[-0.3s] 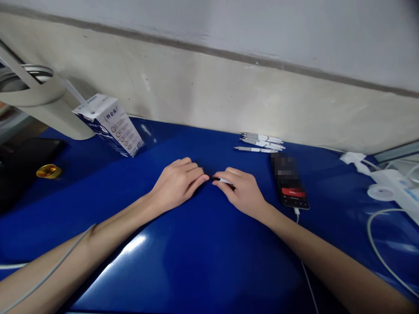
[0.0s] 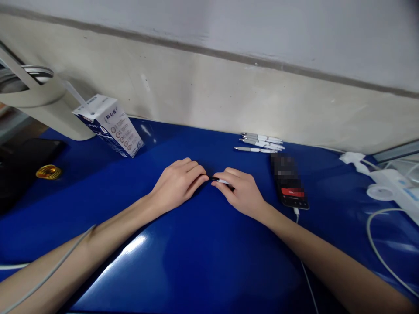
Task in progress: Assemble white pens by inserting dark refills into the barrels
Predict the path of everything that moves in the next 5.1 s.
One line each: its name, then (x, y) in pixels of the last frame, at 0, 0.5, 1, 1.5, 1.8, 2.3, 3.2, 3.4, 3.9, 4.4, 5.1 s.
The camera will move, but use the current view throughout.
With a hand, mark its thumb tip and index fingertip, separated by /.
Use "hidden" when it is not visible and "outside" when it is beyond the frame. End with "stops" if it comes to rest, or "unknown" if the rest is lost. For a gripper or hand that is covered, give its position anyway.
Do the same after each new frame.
white pen barrel with dark refill: (223, 181) (223, 181) (225, 180) (229, 177) (228, 177) (229, 177) (228, 178) (226, 179) (232, 174) (234, 172) (231, 175)
grey pen grip section: hidden hidden hidden (198, 179) (198, 179) (198, 179) (198, 179) (198, 179) (202, 196) (204, 182) (199, 160)
left hand: (208, 178)/(203, 178) (209, 182)/(204, 180) (206, 176)/(202, 178) (198, 166)/(200, 168) (201, 169)/(203, 169) (200, 168)/(203, 166) (201, 169)/(205, 168) (204, 174)/(207, 173) (197, 181)/(197, 180) (203, 184)/(200, 179) (191, 161)/(198, 156)
right hand: (215, 183)/(212, 180) (215, 183)/(212, 182) (217, 181)/(213, 180) (222, 175)/(218, 176) (221, 176)/(216, 177) (222, 175)/(217, 176) (221, 176)/(216, 177) (219, 179)/(215, 180) (224, 172)/(221, 175) (226, 169)/(224, 173) (224, 173)/(221, 176)

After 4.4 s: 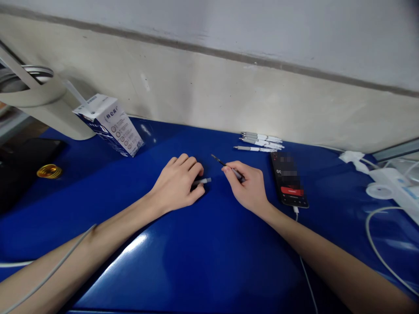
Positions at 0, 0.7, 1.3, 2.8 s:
white pen barrel with dark refill: (234, 171) (230, 174) (228, 176) (220, 181)
grey pen grip section: (204, 181) (198, 159) (206, 168) (209, 178)
left hand: (203, 182)/(200, 178) (190, 160)/(197, 155) (199, 168)/(207, 164) (211, 182)/(213, 177)
right hand: (226, 168)/(224, 172) (223, 171)/(221, 175) (220, 174)/(216, 176) (217, 182)/(212, 184)

